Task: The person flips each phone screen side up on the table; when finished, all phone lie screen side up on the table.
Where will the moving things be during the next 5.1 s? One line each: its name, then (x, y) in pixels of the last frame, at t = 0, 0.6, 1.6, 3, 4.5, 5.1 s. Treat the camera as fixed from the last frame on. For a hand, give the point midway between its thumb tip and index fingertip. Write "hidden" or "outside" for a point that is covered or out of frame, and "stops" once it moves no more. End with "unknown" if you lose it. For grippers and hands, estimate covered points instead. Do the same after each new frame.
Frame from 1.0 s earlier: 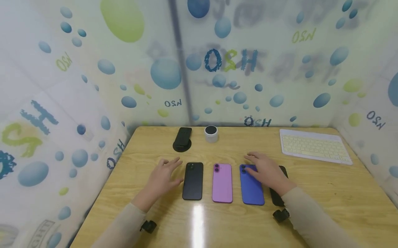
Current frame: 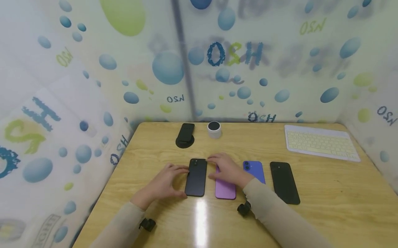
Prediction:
left hand: (185, 184) (186, 183) (190, 182) (193, 178) (181, 177) (179, 181)
right hand: (204, 168) (202, 170) (202, 164) (196, 165) (194, 171) (195, 171)

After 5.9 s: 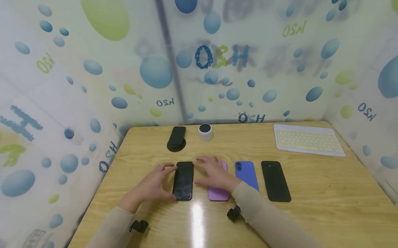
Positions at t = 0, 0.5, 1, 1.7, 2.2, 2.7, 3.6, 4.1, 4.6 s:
pink smartphone: (218, 188) (218, 188) (218, 188) (220, 181) (219, 181) (219, 180) (218, 178) (215, 177) (213, 177)
left hand: (174, 182) (192, 182) (204, 185) (208, 187) (207, 187) (208, 186) (211, 184) (208, 180) (203, 179)
right hand: (191, 172) (211, 170) (221, 171) (223, 172) (223, 171) (222, 169) (215, 167) (211, 166) (208, 167)

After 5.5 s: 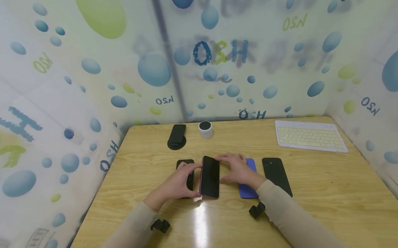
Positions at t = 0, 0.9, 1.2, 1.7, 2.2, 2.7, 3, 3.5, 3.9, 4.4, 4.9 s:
blue smartphone: (248, 185) (248, 185) (248, 185) (248, 185) (248, 185) (248, 185) (249, 178) stops
left hand: (199, 180) (202, 184) (205, 181) (222, 182) (234, 183) (237, 182) (237, 182) (237, 184) (237, 184) (239, 186) (243, 182)
right hand: (214, 170) (218, 169) (225, 167) (242, 168) (251, 169) (252, 171) (252, 170) (252, 170) (251, 169) (252, 166) (248, 164)

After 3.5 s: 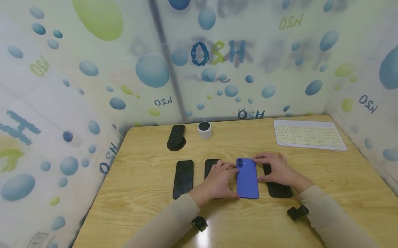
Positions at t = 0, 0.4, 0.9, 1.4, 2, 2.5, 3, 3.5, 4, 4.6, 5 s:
blue smartphone: (248, 178) (247, 178) (248, 177) (247, 176) (242, 175) (238, 175) (234, 176) (239, 177) (243, 178) stops
left hand: (237, 183) (237, 184) (239, 185) (243, 182) (240, 178) (234, 176) (228, 176) (228, 179) (231, 182) (231, 180) (244, 181)
right hand: (251, 169) (250, 169) (252, 166) (248, 164) (241, 164) (236, 164) (238, 167) (244, 169) (246, 169) (251, 168) (264, 166)

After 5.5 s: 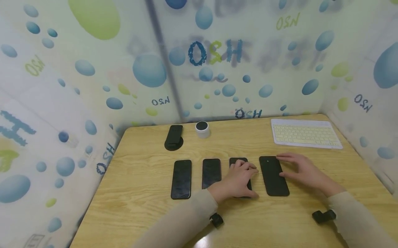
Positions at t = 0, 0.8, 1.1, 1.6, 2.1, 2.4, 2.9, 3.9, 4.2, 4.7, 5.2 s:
black smartphone: (274, 176) (275, 177) (275, 176) (275, 176) (274, 176) (274, 176) (275, 176) (274, 176) (271, 175) (268, 174) (264, 175)
left hand: (256, 184) (263, 186) (263, 184) (263, 182) (263, 182) (264, 182) (264, 183) (272, 181) (271, 178) (266, 175) (259, 175)
right hand: (274, 166) (276, 169) (276, 169) (276, 169) (277, 169) (278, 168) (278, 167) (274, 163) (272, 163) (267, 162) (263, 163)

